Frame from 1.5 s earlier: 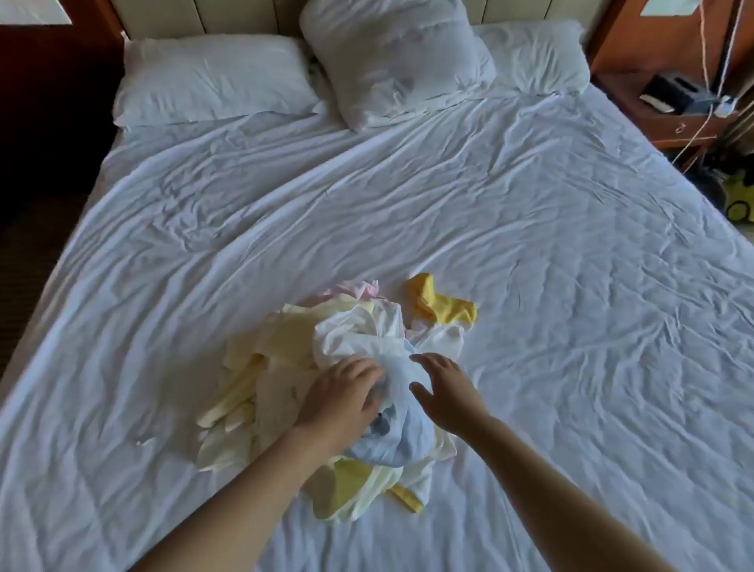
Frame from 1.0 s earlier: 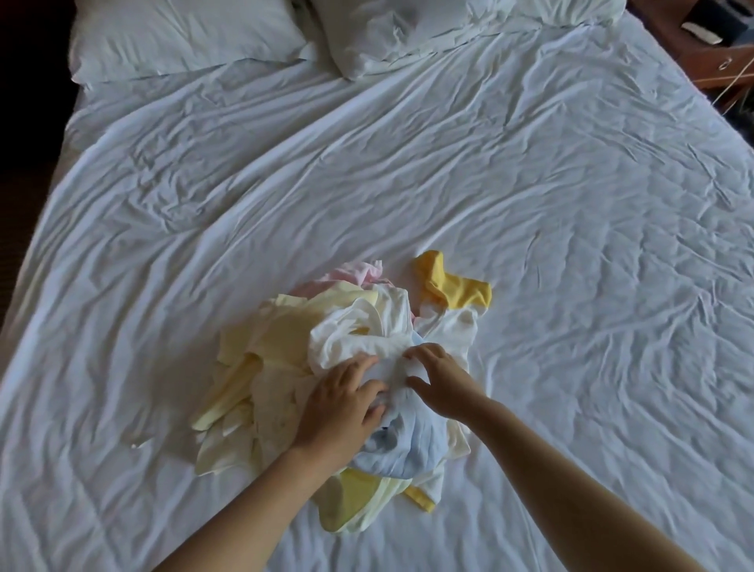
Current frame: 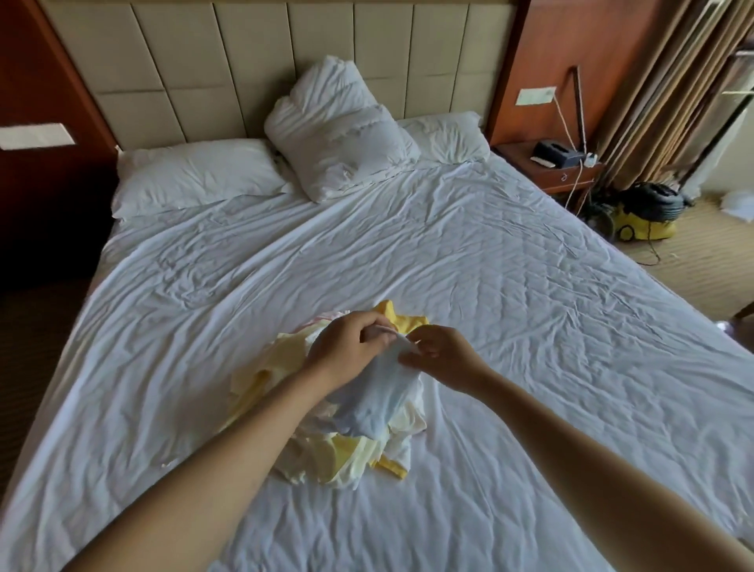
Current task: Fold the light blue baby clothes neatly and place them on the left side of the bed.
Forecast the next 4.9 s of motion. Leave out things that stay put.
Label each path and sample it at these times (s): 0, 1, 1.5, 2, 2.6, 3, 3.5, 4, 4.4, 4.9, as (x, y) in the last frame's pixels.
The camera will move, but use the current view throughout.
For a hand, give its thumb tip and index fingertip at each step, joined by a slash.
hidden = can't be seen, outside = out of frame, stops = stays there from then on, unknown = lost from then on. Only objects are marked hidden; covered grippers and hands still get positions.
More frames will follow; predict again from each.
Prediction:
light blue baby shirt: (371, 387) (529, 396) (597, 413) (555, 391) (525, 496) (548, 534) (559, 548) (543, 507) (530, 502) (540, 525)
left hand: (392, 336)/(393, 334) (478, 313)/(475, 314) (518, 383)/(524, 387) (489, 403)/(490, 398) (480, 546)/(481, 543) outside outside (543, 509)/(526, 494) (538, 504)/(530, 505) (537, 534)/(537, 564)
right hand: (400, 361)/(405, 351) (567, 377)/(571, 373) (607, 375)/(597, 357) (587, 362)/(579, 354) (555, 489)/(549, 495) (588, 546)/(581, 555) (590, 548)/(577, 554) (545, 458)/(527, 454) (531, 448)/(520, 448) (518, 468)/(509, 463)

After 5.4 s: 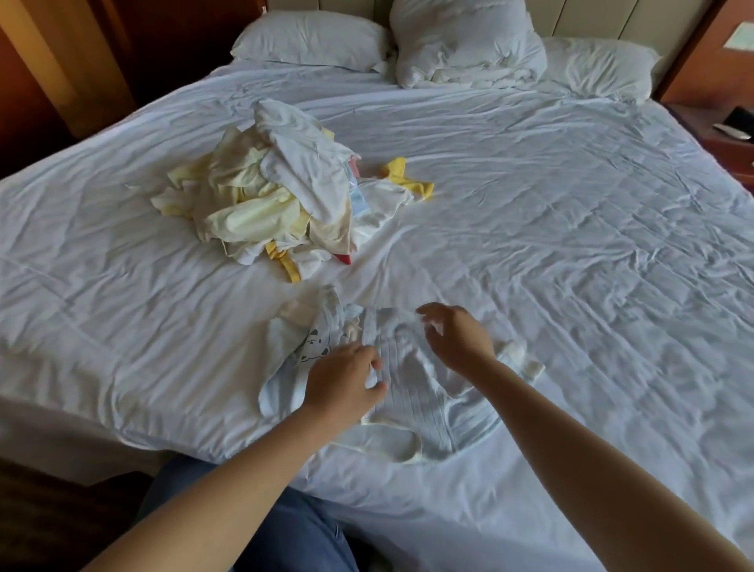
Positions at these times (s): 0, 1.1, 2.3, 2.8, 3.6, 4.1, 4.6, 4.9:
light blue baby shirt: (391, 375) (386, 364) (410, 386) (409, 393) (399, 393) (392, 387) (397, 386) (401, 383)
left hand: (385, 378)/(376, 367) (436, 391)/(437, 359) (431, 445)/(404, 447) (424, 480)/(413, 469) (441, 399)/(442, 392) (444, 383)/(442, 368) (464, 399)/(457, 343) (463, 424)/(442, 350)
right hand: (430, 323)/(417, 306) (472, 380)/(478, 382) (468, 471)/(469, 452) (491, 471)/(476, 466) (474, 350)/(465, 338) (455, 327)/(460, 325) (478, 321)/(475, 314) (461, 378)/(461, 347)

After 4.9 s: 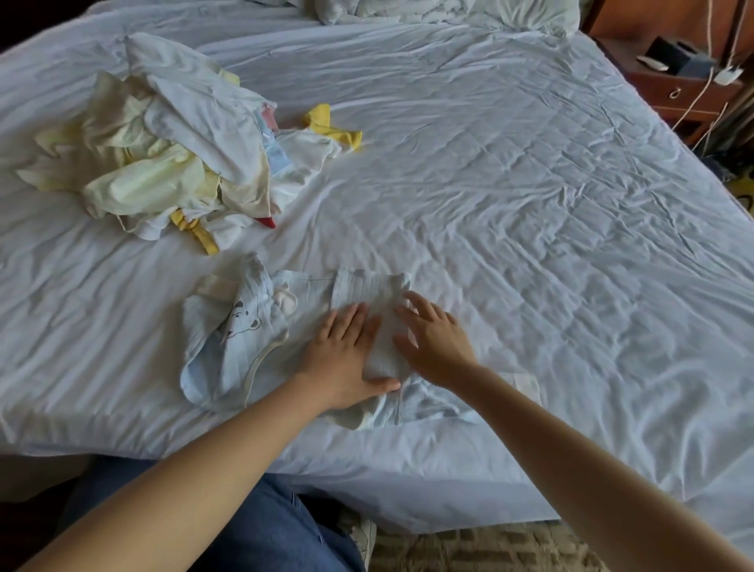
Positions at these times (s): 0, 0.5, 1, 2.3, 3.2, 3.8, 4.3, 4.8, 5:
light blue baby shirt: (336, 348) (334, 354) (304, 361) (317, 355) (327, 353) (317, 359) stops
left hand: (398, 379)/(376, 308) (343, 393)/(340, 352) (268, 359)/(268, 337) (302, 357)/(296, 356) (305, 323)/(294, 333) (278, 335)/(256, 330) (253, 306)/(245, 324) (261, 328)/(252, 321) (261, 325)/(258, 315)
right hand: (396, 333)/(396, 302) (387, 358)/(378, 321) (293, 288)/(272, 267) (343, 276)/(328, 267) (341, 289)/(337, 274) (274, 275)/(297, 282) (281, 252)/(291, 261) (281, 266)/(275, 267) (292, 274)/(282, 255)

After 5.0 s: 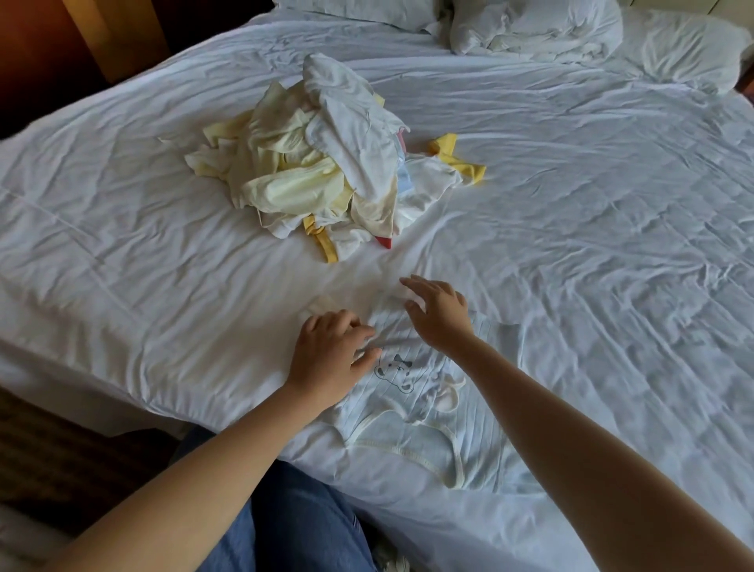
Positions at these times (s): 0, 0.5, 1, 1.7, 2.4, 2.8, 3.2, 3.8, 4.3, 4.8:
light blue baby shirt: (418, 389) (433, 393) (424, 400) (437, 394) (434, 393) (425, 393) (422, 406) (395, 389) (397, 395) (433, 412)
left hand: (376, 347)/(369, 335) (378, 433)/(368, 417) (365, 427)/(358, 428) (424, 400)/(423, 380) (432, 402)/(438, 353) (378, 403)/(382, 365) (350, 396)/(356, 386) (308, 380)/(304, 365) (299, 378)/(289, 347) (370, 413)/(363, 404)
right hand: (408, 301)/(400, 279) (410, 431)/(414, 405) (426, 403)/(422, 400) (460, 327)/(454, 314) (444, 322)/(439, 306) (410, 375)/(410, 337) (389, 373)/(385, 341) (335, 332)/(324, 325) (349, 322)/(339, 315) (455, 388)/(451, 382)

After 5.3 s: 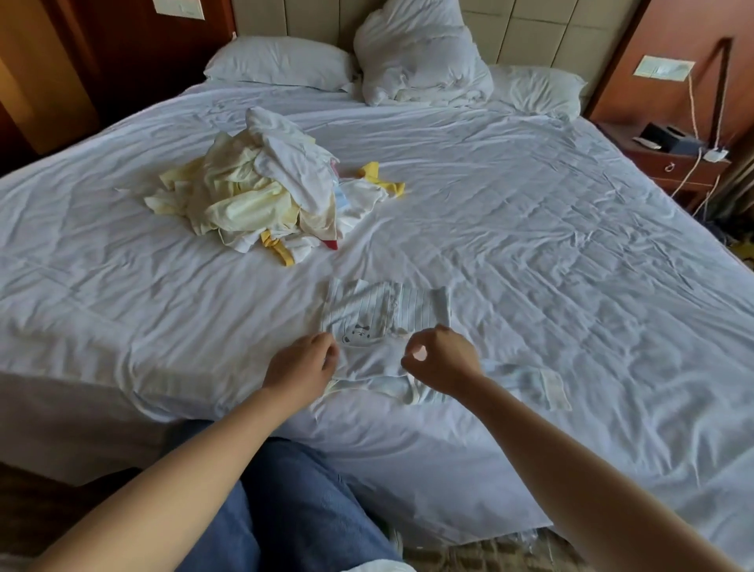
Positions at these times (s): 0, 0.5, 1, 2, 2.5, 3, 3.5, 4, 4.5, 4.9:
left hand: (333, 352)/(332, 353) (322, 343)/(327, 326) (329, 332)/(332, 324) (362, 377)/(353, 336) (423, 381)/(425, 342) (484, 409)/(495, 371) (500, 401)/(506, 378) (412, 325)/(423, 325) (334, 327)/(344, 338) (328, 348)/(324, 314)
right hand: (405, 357)/(407, 356) (346, 333)/(343, 341) (345, 319)/(342, 324) (387, 372)/(387, 335) (466, 372)/(456, 349) (532, 383)/(530, 357) (529, 369)/(532, 367) (427, 324)/(425, 322) (349, 326)/(350, 331) (378, 348)/(370, 344)

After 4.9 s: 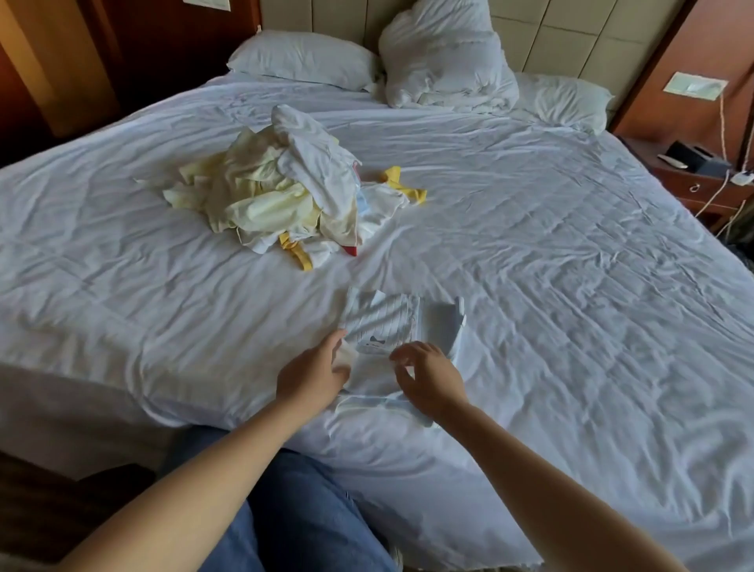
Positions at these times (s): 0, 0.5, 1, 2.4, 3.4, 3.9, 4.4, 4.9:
light blue baby shirt: (395, 354) (395, 354) (401, 351) (410, 339) (410, 336) (413, 340) (409, 337) (221, 275)
left hand: (346, 362)/(344, 326) (371, 410)/(371, 358) (346, 405)/(364, 369) (370, 306)/(366, 289) (363, 326)/(349, 305) (359, 335)/(355, 313) (351, 331)/(363, 306) (129, 275)/(140, 232)
right hand: (398, 365)/(389, 360) (422, 428)/(419, 376) (454, 387)/(450, 392) (459, 315)/(459, 313) (445, 346)/(463, 325) (470, 359)/(462, 333) (467, 353)/(458, 321) (296, 286)/(288, 248)

